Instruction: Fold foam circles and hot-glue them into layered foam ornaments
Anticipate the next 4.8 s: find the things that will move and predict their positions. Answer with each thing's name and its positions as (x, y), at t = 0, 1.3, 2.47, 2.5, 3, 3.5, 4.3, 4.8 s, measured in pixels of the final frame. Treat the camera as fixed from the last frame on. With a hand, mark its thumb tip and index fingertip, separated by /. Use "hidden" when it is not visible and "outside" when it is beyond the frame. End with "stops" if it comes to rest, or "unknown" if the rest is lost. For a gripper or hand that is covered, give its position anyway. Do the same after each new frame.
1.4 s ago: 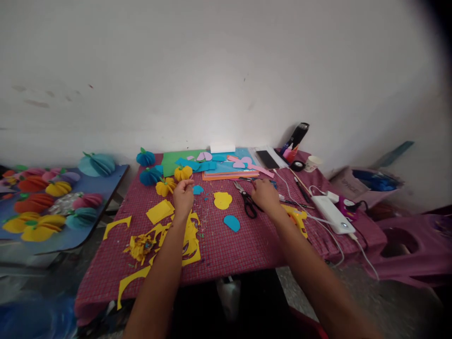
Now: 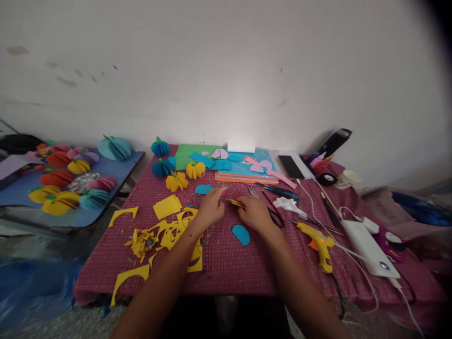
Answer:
left hand: (219, 203)/(229, 188) (230, 207)/(237, 204) (234, 199)/(237, 197) (234, 199)/(237, 198) (227, 198)/(230, 196) (230, 203)/(236, 199) stops
right hand: (243, 206)/(239, 205) (238, 206)/(233, 202) (241, 199)/(241, 203) (241, 200)/(241, 203) (239, 239)/(241, 223) (247, 243)/(236, 227) (244, 245)/(237, 231) (244, 247)/(237, 232)

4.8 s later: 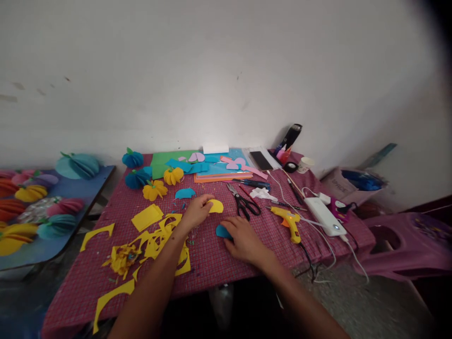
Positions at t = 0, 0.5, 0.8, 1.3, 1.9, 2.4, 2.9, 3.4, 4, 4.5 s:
single yellow foam cutout: hidden hidden hidden hidden hidden hidden hidden (221, 191) (240, 200) (258, 238)
left hand: (212, 203)/(216, 198) (212, 203)/(216, 198) (212, 203)/(216, 196) (208, 199)/(211, 191) (205, 199)/(208, 195) (212, 199)/(213, 199) (212, 196)/(211, 203) (213, 201)/(212, 201) (220, 215)/(221, 207) (227, 235)/(233, 226)
right hand: (227, 239)/(220, 226) (227, 237)/(217, 224) (227, 222)/(220, 213) (216, 196)/(217, 200) (223, 198)/(223, 202) (220, 196)/(219, 200) (221, 194)/(225, 199) (227, 189)/(226, 194) (246, 200)/(248, 210) (265, 242)/(266, 249)

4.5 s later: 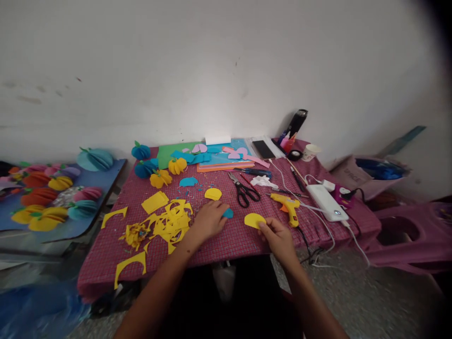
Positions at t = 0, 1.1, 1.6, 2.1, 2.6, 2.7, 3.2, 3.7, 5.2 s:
single yellow foam cutout: (254, 220) (217, 194) (217, 195) (215, 194) (217, 197) (217, 197) (216, 195) (212, 194) (224, 213)
yellow hot glue gun: (288, 205) hidden (292, 203) (260, 211) (243, 212) (242, 212) (253, 216) (255, 208) (267, 212)
left hand: (225, 217)/(231, 210) (213, 195)/(212, 199) (214, 195)/(214, 197) (212, 196)/(212, 196) (213, 199)/(216, 197) (213, 199)/(215, 197) (212, 196)/(213, 195) (211, 195)/(212, 195) (222, 214)/(222, 214)

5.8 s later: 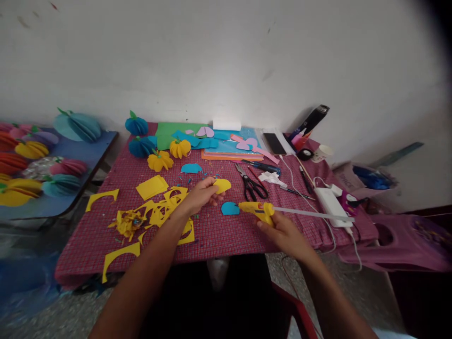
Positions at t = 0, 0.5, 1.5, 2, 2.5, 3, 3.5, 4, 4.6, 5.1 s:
yellow hot glue gun: (260, 210) (247, 212) (246, 213) (245, 211) (245, 210) (247, 206) (254, 206) (260, 211) (251, 215) (252, 215)
left hand: (221, 189)/(222, 188) (220, 189)/(222, 189) (220, 203)/(227, 196) stops
right hand: (259, 222)/(255, 219) (248, 223)/(245, 219) (248, 225)/(245, 223) (246, 222)/(242, 217) (247, 222)/(243, 218) (248, 217)/(243, 210) (254, 217)/(250, 212) (260, 223)/(256, 218) (252, 226)/(248, 221) (252, 226)/(247, 220)

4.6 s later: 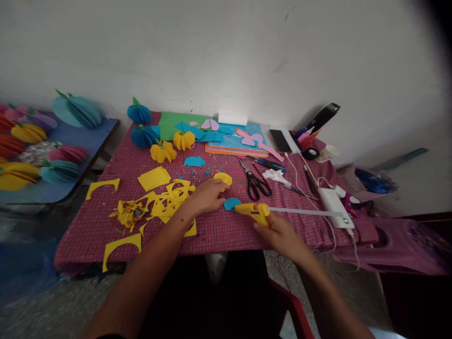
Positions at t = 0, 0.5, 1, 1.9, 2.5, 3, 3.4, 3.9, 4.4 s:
single yellow foam cutout: hidden hidden hidden (231, 186) (237, 197) (235, 201) stops
yellow hot glue gun: (256, 212) (256, 212) (296, 207) (297, 208) (301, 212) stops
left hand: (224, 199)/(230, 190) (224, 199)/(230, 191) (224, 199)/(230, 190) (228, 190)/(232, 182) (233, 197)/(233, 199) (232, 198)/(228, 202) stops
right hand: (256, 223)/(251, 218) (255, 222)/(250, 216) (290, 219)/(290, 217) (301, 213)/(300, 214) (245, 196)/(244, 200) (242, 200)/(243, 206) stops

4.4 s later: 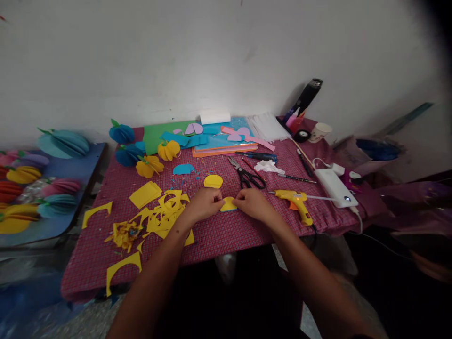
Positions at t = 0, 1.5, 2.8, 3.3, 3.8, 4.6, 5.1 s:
left hand: (224, 201)/(220, 205) (223, 202)/(220, 205) (223, 204)/(221, 204) (221, 208)/(226, 206) (225, 213)/(230, 205) (224, 214)/(231, 205) (222, 216)/(229, 207)
right hand: (234, 200)/(237, 205) (235, 201)/(236, 204) (236, 203)/(235, 200) (241, 202)/(233, 199) (236, 210)/(231, 200) (233, 210)/(227, 206) (231, 211)/(226, 208)

